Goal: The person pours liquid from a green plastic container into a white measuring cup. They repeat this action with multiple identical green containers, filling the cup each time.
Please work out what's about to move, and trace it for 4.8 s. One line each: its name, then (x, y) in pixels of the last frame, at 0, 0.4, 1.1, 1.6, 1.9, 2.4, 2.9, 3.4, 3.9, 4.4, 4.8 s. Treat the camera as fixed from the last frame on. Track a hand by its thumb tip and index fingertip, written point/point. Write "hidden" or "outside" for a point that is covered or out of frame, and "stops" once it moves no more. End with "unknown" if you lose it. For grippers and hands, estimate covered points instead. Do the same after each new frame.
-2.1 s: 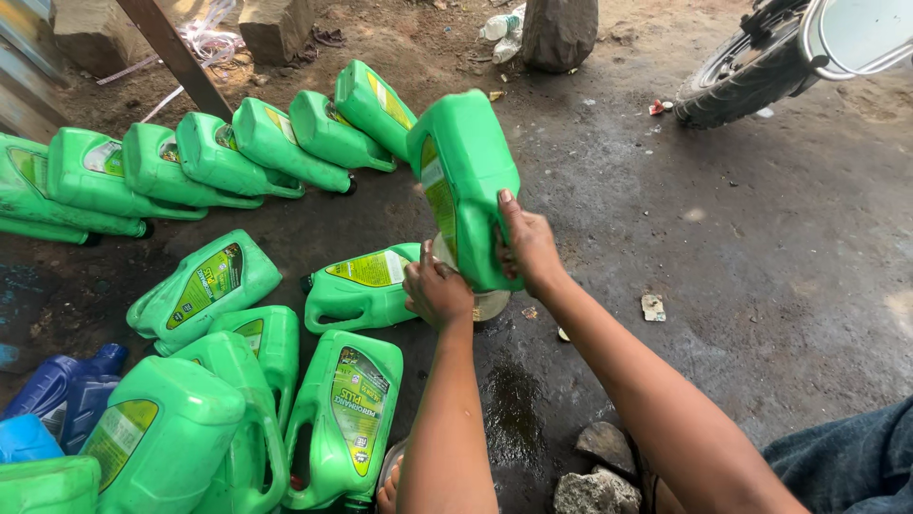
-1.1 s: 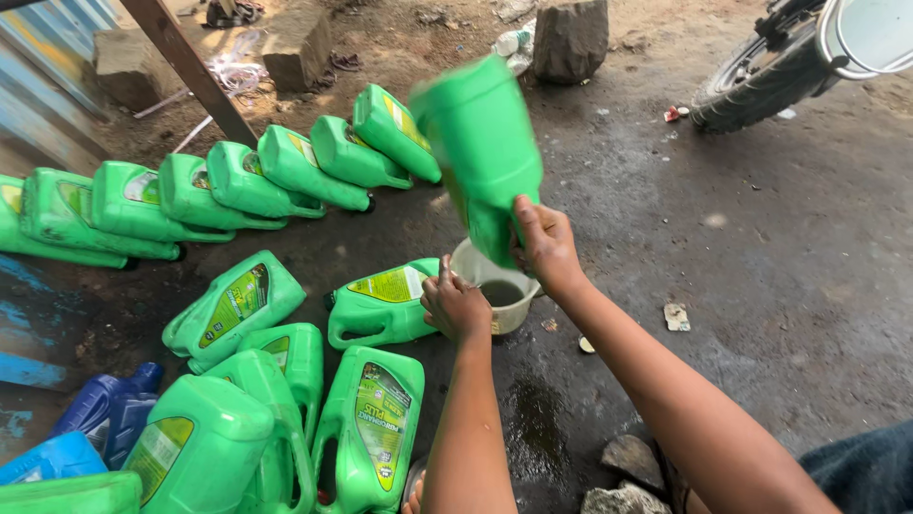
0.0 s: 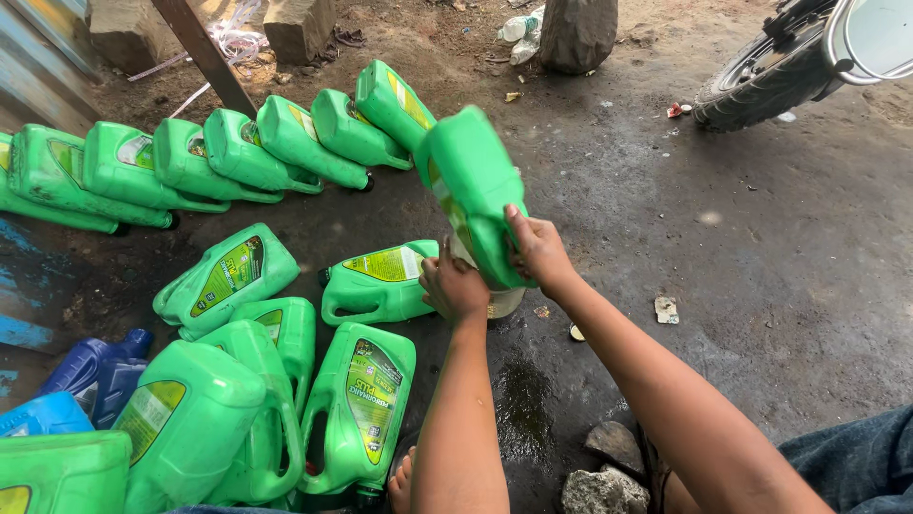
green plastic oil container: (474, 196) (481, 161) (524, 137) (512, 121) (485, 183) (491, 156) (514, 137) (477, 190) (494, 136) (478, 193) (494, 185)
white plastic measuring cup: (498, 297) (495, 277) (494, 285) (495, 278) (496, 295) (498, 276) (497, 274) (498, 290) (494, 273) (498, 288) (496, 283)
right hand: (525, 191)/(520, 233) (527, 173)/(522, 215) (575, 184)/(546, 223) (556, 188)/(534, 224) (527, 191)/(524, 236) (535, 188)/(527, 228) (562, 184)/(536, 226) (529, 202)/(522, 241) (541, 192)/(531, 231) (526, 203)/(524, 240) (533, 197)/(527, 234)

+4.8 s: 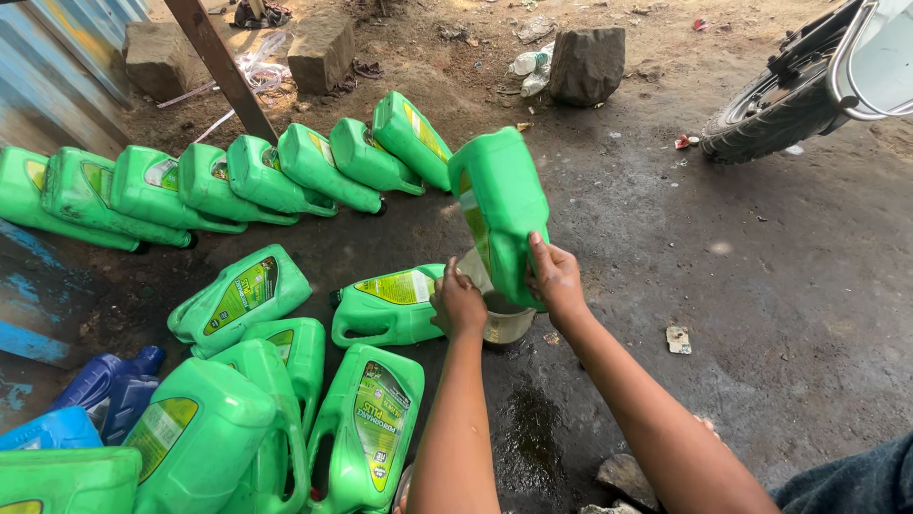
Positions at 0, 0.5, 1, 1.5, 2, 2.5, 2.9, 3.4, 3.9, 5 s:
green plastic oil container: (502, 214) (521, 186) (498, 181) (511, 182) (499, 212) (510, 217) (493, 205) (519, 170) (493, 220) (489, 209)
white plastic measuring cup: (502, 311) (488, 285) (494, 299) (503, 303) (499, 308) (512, 317) (505, 315) (507, 301) (508, 325) (510, 317)
left hand: (466, 280)/(455, 262) (444, 251)/(442, 244) (454, 258)/(464, 251) (471, 249)/(475, 258) (460, 248)/(473, 253) (454, 243)/(443, 240) (453, 266)/(472, 274) stops
right hand: (540, 226)/(534, 262) (559, 214)/(547, 249) (545, 221)/(536, 257) (568, 225)/(552, 260) (546, 231)/(537, 267) (552, 240)/(539, 273) (543, 237)/(529, 270) (561, 226)/(538, 259) (548, 223)/(532, 262) (543, 223)/(543, 261)

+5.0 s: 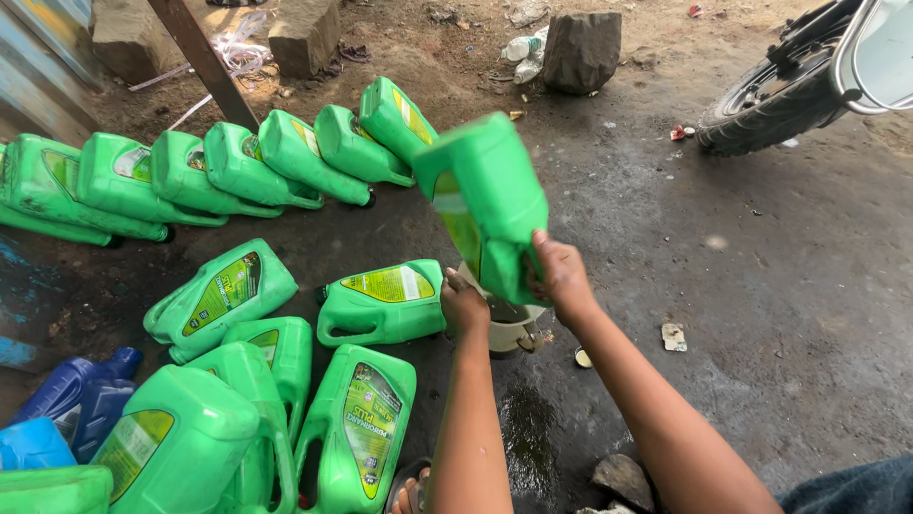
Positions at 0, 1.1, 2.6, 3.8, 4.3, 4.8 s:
green plastic oil container: (485, 207) (477, 167) (506, 183) (530, 160) (477, 207) (544, 148)
white plastic measuring cup: (506, 320) (506, 303) (503, 303) (505, 299) (505, 316) (503, 300)
right hand: (543, 222)/(541, 261) (550, 228)/(536, 263) (544, 236)/(544, 269) (566, 216)/(550, 252) (502, 245)/(513, 274) (562, 248)/(548, 265)

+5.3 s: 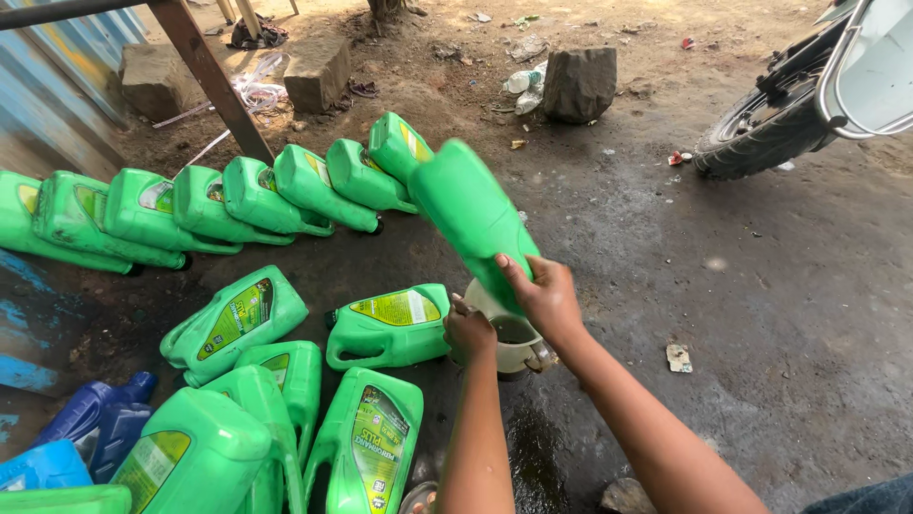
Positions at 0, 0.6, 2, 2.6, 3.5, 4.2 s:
green plastic oil container: (475, 221) (491, 229) (503, 223) (552, 139) (487, 244) (531, 175)
white plastic measuring cup: (508, 328) (509, 338) (508, 333) (504, 321) (513, 347) (507, 319)
right hand: (505, 266)/(518, 292) (529, 262)/(527, 290) (534, 245)/(533, 282) (559, 241)/(547, 271) (514, 254)/(513, 279) (561, 244)/(551, 274)

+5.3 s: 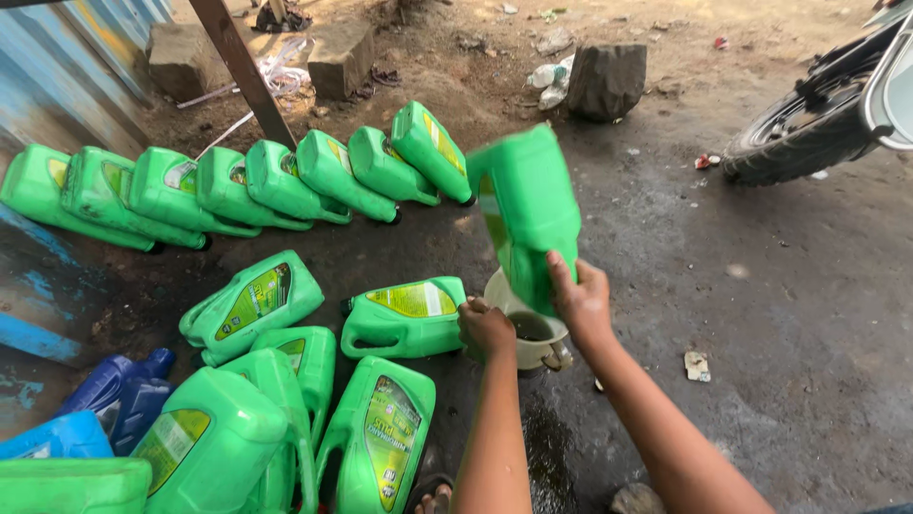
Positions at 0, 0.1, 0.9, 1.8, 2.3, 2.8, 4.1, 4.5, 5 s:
green plastic oil container: (526, 217) (556, 169) (547, 176) (520, 176) (584, 147) (570, 156) (552, 187) (502, 219) (551, 190)
left hand: (470, 293)/(476, 299) (472, 296)/(475, 302) (471, 296)/(475, 303) (470, 295)/(474, 302) (471, 300)/(476, 302) (472, 294)/(477, 298) (472, 303)/(474, 307) (472, 303)/(471, 307) (470, 296)/(457, 302)
right hand: (559, 251)/(556, 280) (576, 255)/(572, 278) (582, 232)/(575, 265) (561, 247)/(552, 271) (586, 246)/(577, 269) (568, 250)/(561, 275) (568, 240)/(567, 256) (534, 267)/(535, 271) (586, 230)/(577, 262)

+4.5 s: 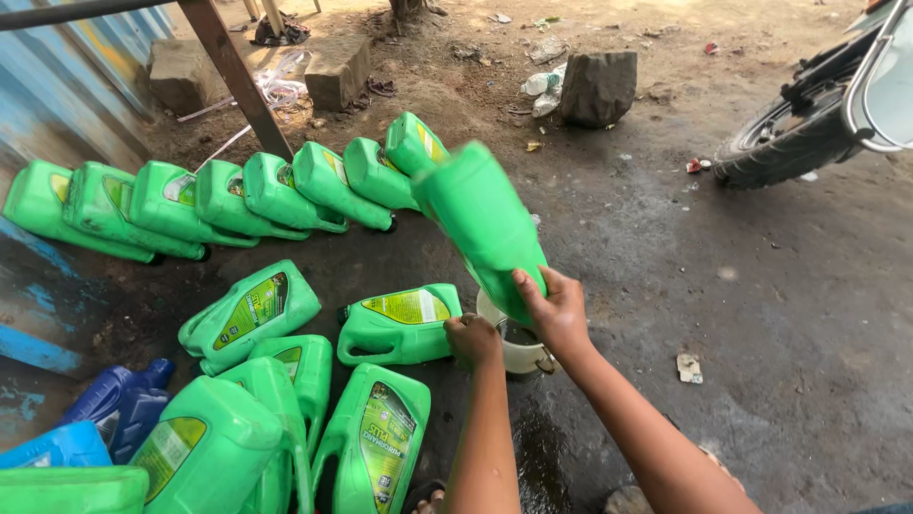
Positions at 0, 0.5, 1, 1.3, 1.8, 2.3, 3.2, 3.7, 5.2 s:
green plastic oil container: (484, 228) (530, 199) (521, 204) (474, 201) (412, 204) (419, 203) (436, 196) (493, 177) (517, 244)
left hand: (462, 310)/(461, 314) (460, 304)/(447, 310) (498, 231)/(500, 214) (462, 225)/(458, 212) (394, 232)/(413, 206) (404, 232)/(422, 210) (451, 209)/(414, 210) (529, 222)/(461, 201) (469, 281)/(479, 288)
right hand: (515, 274)/(518, 278) (565, 237)/(558, 268) (618, 197)/(591, 247) (603, 208)/(564, 213) (505, 277)/(508, 278) (514, 266)/(521, 267) (553, 278)/(559, 287) (623, 265)/(636, 221) (540, 269)/(532, 289)

